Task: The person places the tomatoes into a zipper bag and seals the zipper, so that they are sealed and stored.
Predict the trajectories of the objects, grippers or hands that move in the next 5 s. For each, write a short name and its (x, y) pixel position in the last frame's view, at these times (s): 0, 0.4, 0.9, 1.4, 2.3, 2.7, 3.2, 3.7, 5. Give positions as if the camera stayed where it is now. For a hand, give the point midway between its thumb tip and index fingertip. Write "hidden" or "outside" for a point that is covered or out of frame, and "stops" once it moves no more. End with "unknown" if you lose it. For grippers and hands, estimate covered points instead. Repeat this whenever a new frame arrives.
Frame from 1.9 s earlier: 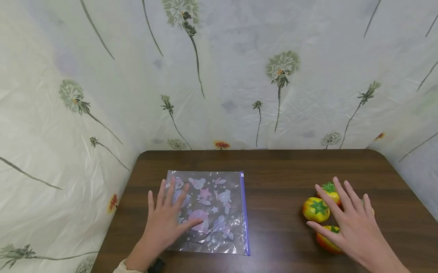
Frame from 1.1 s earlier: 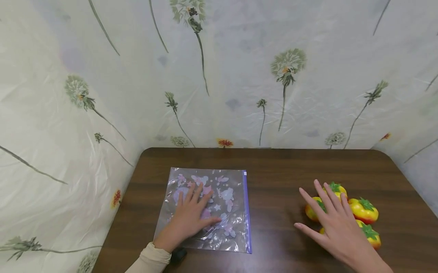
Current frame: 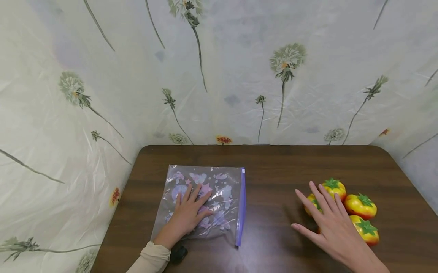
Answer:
left hand: (221, 199) (221, 200) (232, 211) (234, 212) (230, 209) (228, 207) (225, 204) (225, 204) (229, 207)
right hand: (301, 206) (301, 206) (299, 206) (301, 208) (308, 204) (321, 202) (323, 205) (317, 198) (252, 186)

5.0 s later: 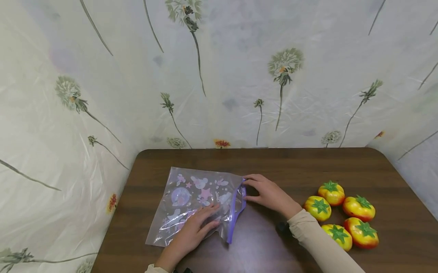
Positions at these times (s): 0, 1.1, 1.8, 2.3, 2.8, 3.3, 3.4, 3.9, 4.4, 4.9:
left hand: (228, 211) (228, 212) (240, 205) (245, 209) (236, 216) (234, 211) (235, 210) (236, 206) (232, 204) (232, 204)
right hand: (251, 189) (248, 189) (249, 189) (249, 190) (249, 190) (249, 191) (250, 191) (251, 190) (277, 190) (319, 203)

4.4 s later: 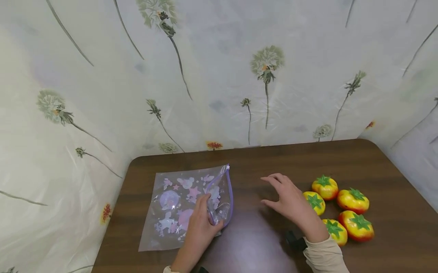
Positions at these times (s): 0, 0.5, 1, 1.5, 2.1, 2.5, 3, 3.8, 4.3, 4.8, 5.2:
yellow-red tomato: (313, 203) (310, 204) (302, 201) (297, 200) (288, 199) (271, 194) (241, 190) (228, 194) (225, 195) (220, 192) (216, 190)
right hand: (269, 189) (312, 200) (304, 196) (299, 197) (291, 196) (277, 191) (248, 188) (235, 191) (236, 192) (231, 190) (228, 189)

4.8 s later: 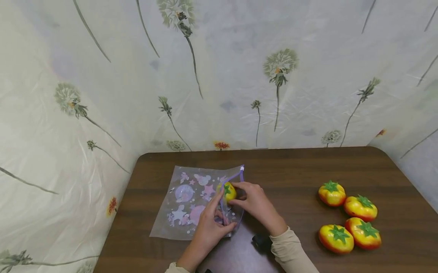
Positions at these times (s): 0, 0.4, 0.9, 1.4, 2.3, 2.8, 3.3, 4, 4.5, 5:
yellow-red tomato: (227, 193) (223, 190) (218, 188) stops
yellow-red tomato: (336, 239) (336, 239) (336, 239) (336, 239) (336, 239) (336, 239) (336, 239) (336, 239) (333, 237) (325, 233)
right hand: (237, 191) (235, 189) (232, 189) (231, 188) (238, 191) (256, 202) (296, 212) (338, 235) (333, 233) (326, 231)

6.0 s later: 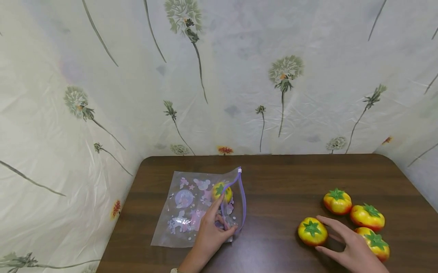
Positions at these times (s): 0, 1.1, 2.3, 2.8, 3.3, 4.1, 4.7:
yellow-red tomato: (313, 231) (298, 219) (261, 204) (248, 201) (240, 202) (233, 201) (233, 203)
right hand: (318, 229) (305, 216) (270, 202) (257, 199) (248, 200) (241, 199) (244, 200)

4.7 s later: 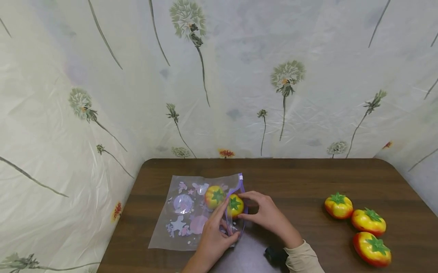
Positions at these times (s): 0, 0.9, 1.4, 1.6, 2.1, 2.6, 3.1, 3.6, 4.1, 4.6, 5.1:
yellow-red tomato: (216, 197) (211, 197) (209, 197) (209, 197) stops
yellow-red tomato: (234, 206) (229, 205) (227, 204) stops
right hand: (245, 203) (239, 203) (240, 203) (239, 202) (237, 200) (238, 199) (239, 200) (245, 197) (267, 190) (296, 186) (322, 190)

